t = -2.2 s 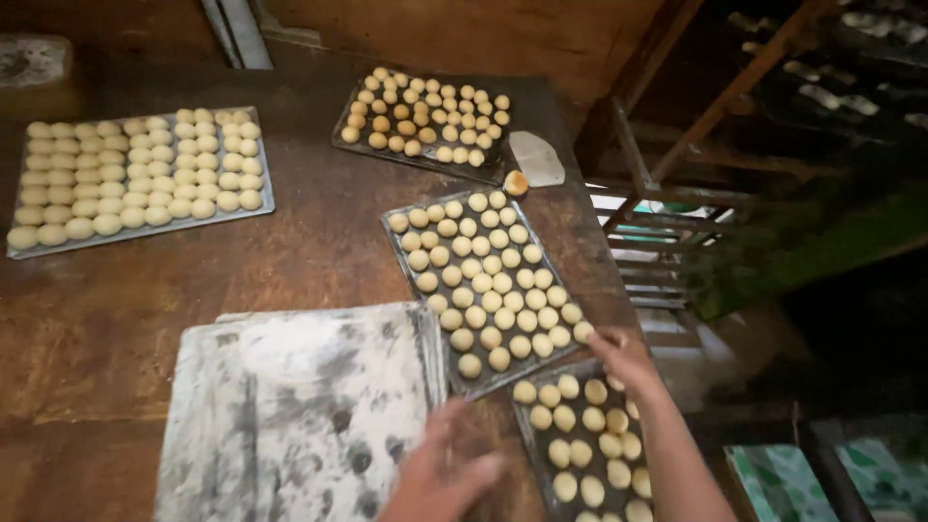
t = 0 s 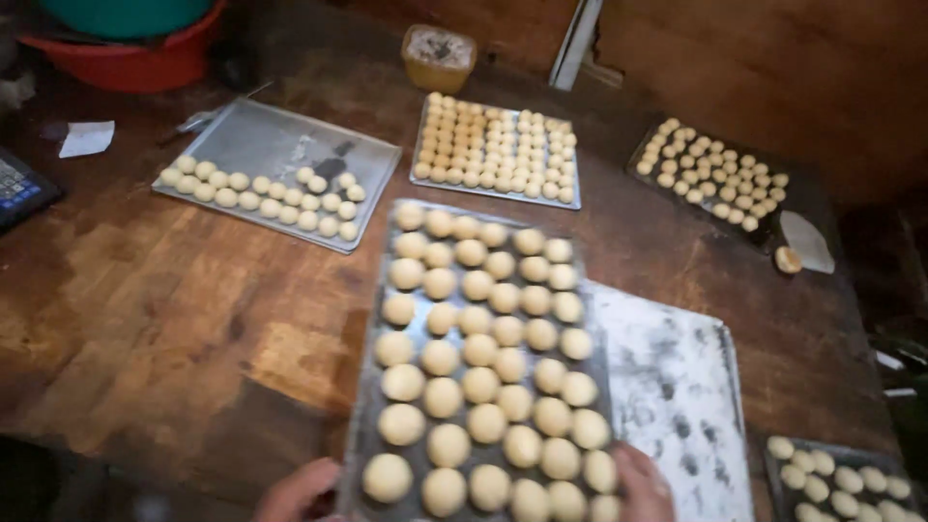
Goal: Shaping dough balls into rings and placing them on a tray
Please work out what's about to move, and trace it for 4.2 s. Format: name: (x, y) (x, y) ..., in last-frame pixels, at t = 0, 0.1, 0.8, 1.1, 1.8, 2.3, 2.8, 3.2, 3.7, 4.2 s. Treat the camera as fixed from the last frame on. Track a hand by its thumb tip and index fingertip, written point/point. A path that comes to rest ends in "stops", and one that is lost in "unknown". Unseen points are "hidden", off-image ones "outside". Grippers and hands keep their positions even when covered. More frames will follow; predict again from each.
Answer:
dark tray of dough balls: (486, 362) (436, 369) (387, 375) stops
dough ball: (558, 251) (558, 251) (558, 251) (558, 251) (484, 354) (559, 439) (622, 462) (609, 471) (614, 486) (618, 471)
left hand: (358, 506)/(365, 500) (301, 506)/(304, 500) (271, 450)/(282, 408) (276, 386)/(340, 366) (387, 473)/(389, 444) (560, 451)/(557, 433) (606, 520)/(620, 463) (575, 517)/(630, 475) (581, 520)/(636, 483) (575, 491)/(625, 477)
right hand: (601, 451)/(598, 446) (572, 473)/(572, 443) (431, 460)/(442, 434) (484, 331)/(487, 324) (486, 354)/(497, 342) (563, 448)/(573, 431) (621, 457)/(617, 431) (585, 475)/(599, 423) (600, 484)/(607, 424) (605, 467)/(608, 411)

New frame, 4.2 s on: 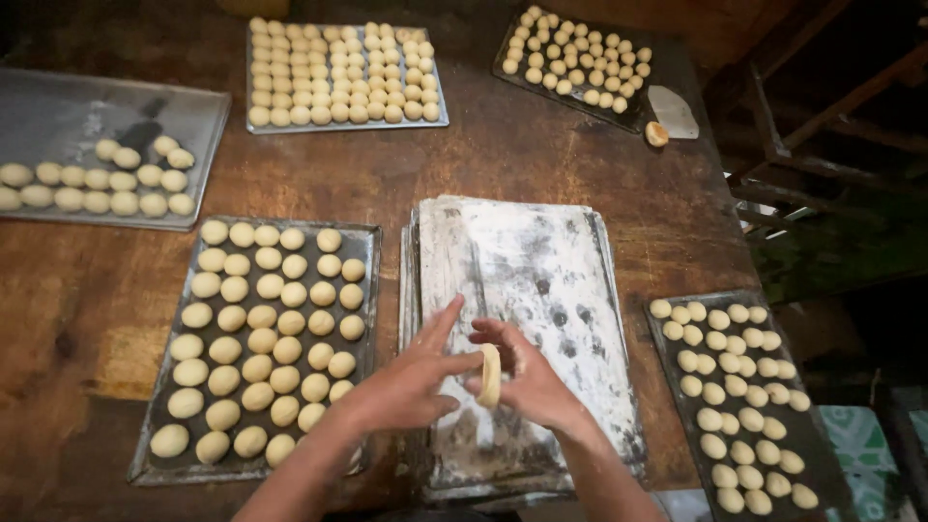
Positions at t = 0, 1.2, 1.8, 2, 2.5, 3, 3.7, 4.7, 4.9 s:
dough ball: (490, 374) (518, 232) stops
dough ball: (352, 270) (353, 269) (510, 290) (521, 292) (535, 322) (538, 341) (539, 345) (524, 281) (529, 283)
left hand: (445, 406)/(493, 379) (350, 275)/(349, 274) (503, 299)/(493, 282) (521, 306)/(510, 286) (556, 348)/(545, 323) (533, 389)/(552, 336) (523, 390)/(555, 345) (350, 308)/(342, 291) (371, 299)/(362, 282)
right hand: (468, 376)/(474, 321) (538, 360)/(533, 345) (510, 304)/(510, 272) (523, 305)/(520, 284) (533, 337)/(525, 301) (535, 347)/(529, 307) (527, 357)/(528, 298) (543, 285)/(539, 276) (523, 326)/(518, 312)

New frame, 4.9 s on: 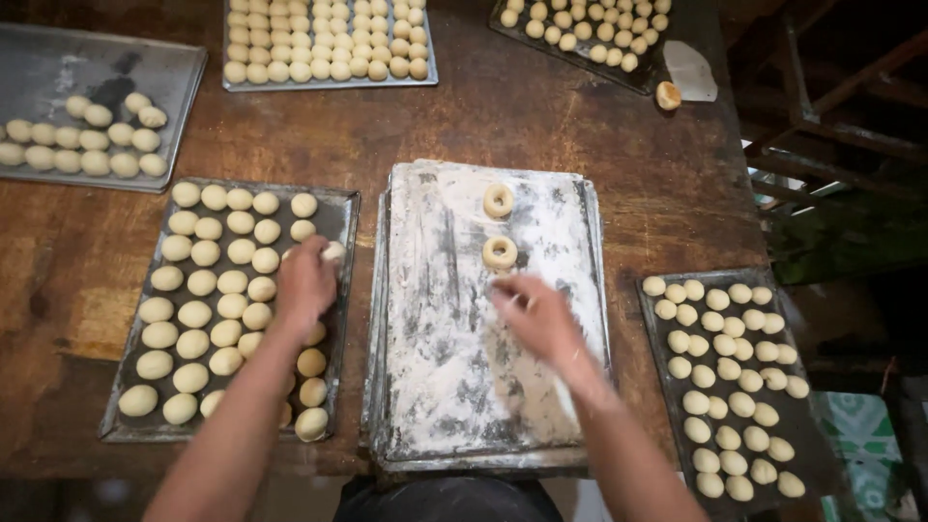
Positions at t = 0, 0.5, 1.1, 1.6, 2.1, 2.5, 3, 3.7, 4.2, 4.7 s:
dough ball: (332, 252) (478, 327) (509, 367) (513, 352) (515, 352) (511, 328) (501, 311) stops
dough ball: (325, 295) (325, 295) (325, 295) (325, 295) (325, 295) (325, 295) (326, 290) (482, 346) (525, 368) (523, 379)
left hand: (341, 267)/(333, 249) (480, 348)/(469, 311) (514, 421)/(517, 365) (484, 406)/(518, 363) (483, 403)/(522, 361) (464, 377)/(485, 326) (332, 296)/(320, 286) (491, 368)/(481, 331) (516, 441)/(528, 369) (500, 446)/(536, 388)
right hand: (490, 300)/(487, 286) (479, 337)/(484, 310) (507, 372)/(501, 330) (497, 348)/(504, 310) (500, 357)/(507, 305) (523, 330)/(518, 306) (513, 301)/(515, 290) (483, 355)/(485, 327) (524, 369)/(518, 343) (503, 370)/(516, 326)

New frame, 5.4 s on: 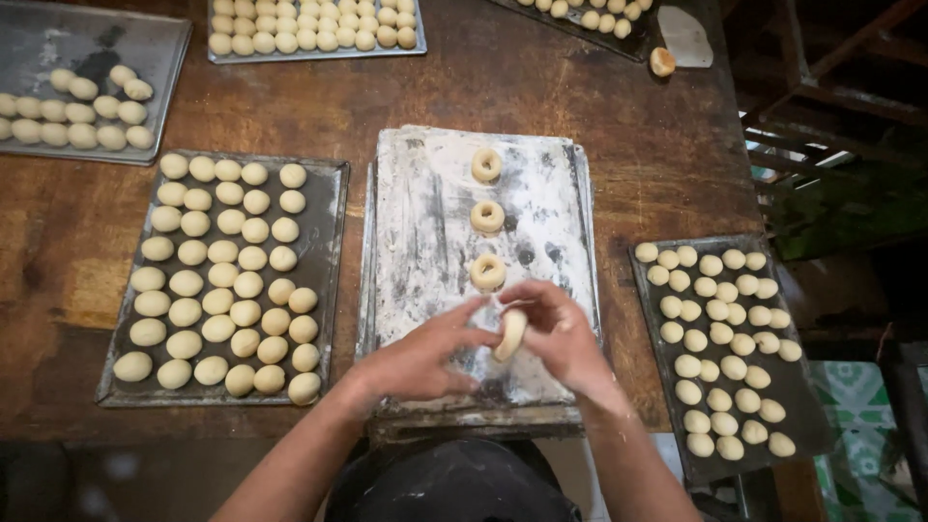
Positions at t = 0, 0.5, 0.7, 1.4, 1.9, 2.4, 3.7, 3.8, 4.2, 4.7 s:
dough ball: (509, 335) (495, 353) stops
dough ball: (303, 300) (305, 299) (305, 299) (434, 313) (461, 302) (480, 321) (424, 168) stops
dough ball: (291, 175) (291, 175) (291, 175) (291, 175) (291, 175) (291, 175) (291, 175) (291, 175) (296, 177) (390, 245)
left hand: (478, 387)/(515, 335) (348, 293)/(351, 264) (301, 305)/(296, 287) (430, 331)/(418, 291) (464, 313)/(460, 303) (472, 373)/(489, 320) (342, 294)/(346, 264) (323, 275)/(324, 247) (291, 180)/(286, 182) (387, 254)/(383, 244)
right hand: (500, 333)/(505, 299) (502, 327)/(501, 313) (489, 279)/(499, 269) (443, 331)/(446, 295) (473, 312)/(478, 296) (495, 327)/(474, 281) (432, 168)/(432, 160) (429, 163)/(436, 148) (438, 294)/(433, 280) (477, 313)/(473, 289)

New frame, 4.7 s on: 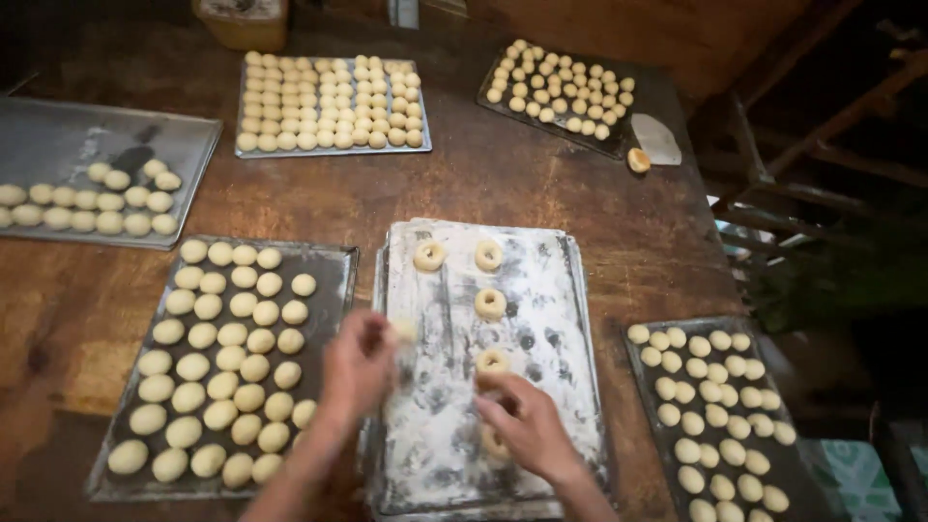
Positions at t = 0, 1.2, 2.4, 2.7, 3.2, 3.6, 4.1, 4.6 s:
dough ball: (397, 332) (494, 416) (489, 410) (526, 290) (531, 261) stops
dough ball: (303, 284) (303, 284) (303, 284) (303, 284) (303, 284) (306, 285) (434, 379) (448, 412)
left hand: (393, 339)/(390, 329) (483, 471)/(502, 409) (463, 462)/(485, 392) (422, 447)/(436, 399) (318, 351)/(311, 325) (311, 285)/(298, 281) (435, 395)/(420, 357) (455, 426)/(450, 403)
right hand: (480, 401)/(476, 376) (483, 406)/(488, 368) (478, 411)/(475, 379) (535, 299)/(531, 274) (522, 286)/(527, 271) (474, 416)/(467, 396) (441, 395)/(453, 355) (448, 421)/(456, 400)

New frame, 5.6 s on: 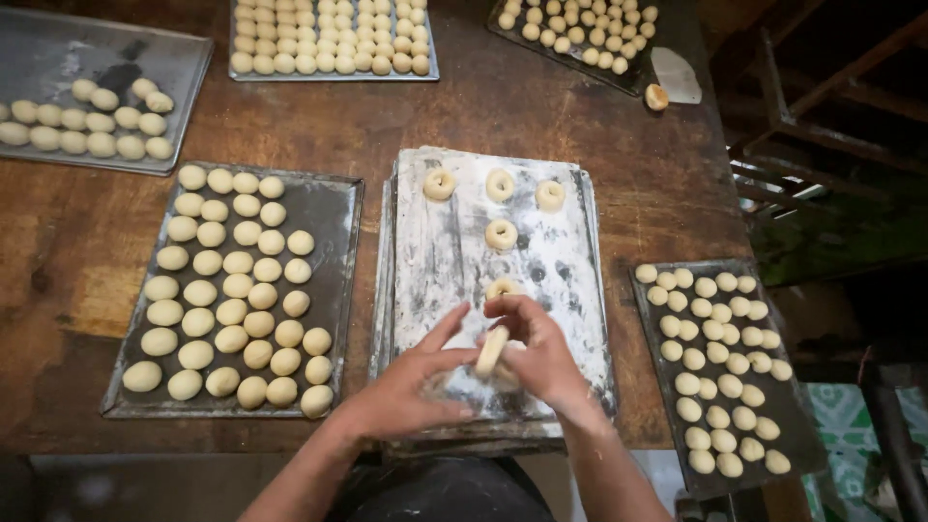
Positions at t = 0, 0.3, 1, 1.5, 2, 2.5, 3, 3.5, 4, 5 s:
dough ball: (492, 351) (485, 348) (486, 350) (496, 348) (547, 264) (555, 239) stops
dough ball: (300, 242) (300, 242) (300, 242) (300, 242) (300, 242) (299, 243) (409, 286) (478, 319) (496, 350) (499, 350)
left hand: (470, 410)/(493, 343) (465, 407)/(490, 336) (467, 402)/(493, 345) (468, 402)/(501, 355) (431, 351)/(437, 300) (299, 252)/(290, 240) (408, 300)/(397, 271) (476, 327)/(476, 314) (491, 399)/(502, 343) (482, 403)/(502, 349)
right hand: (475, 358)/(478, 315) (475, 351)/(476, 317) (475, 353)/(475, 319) (479, 349)/(479, 314) (548, 272)/(545, 253) (551, 257)/(550, 244) (464, 324)/(471, 295) (481, 327)/(487, 311) (491, 360)/(486, 327) (498, 349)/(489, 315)

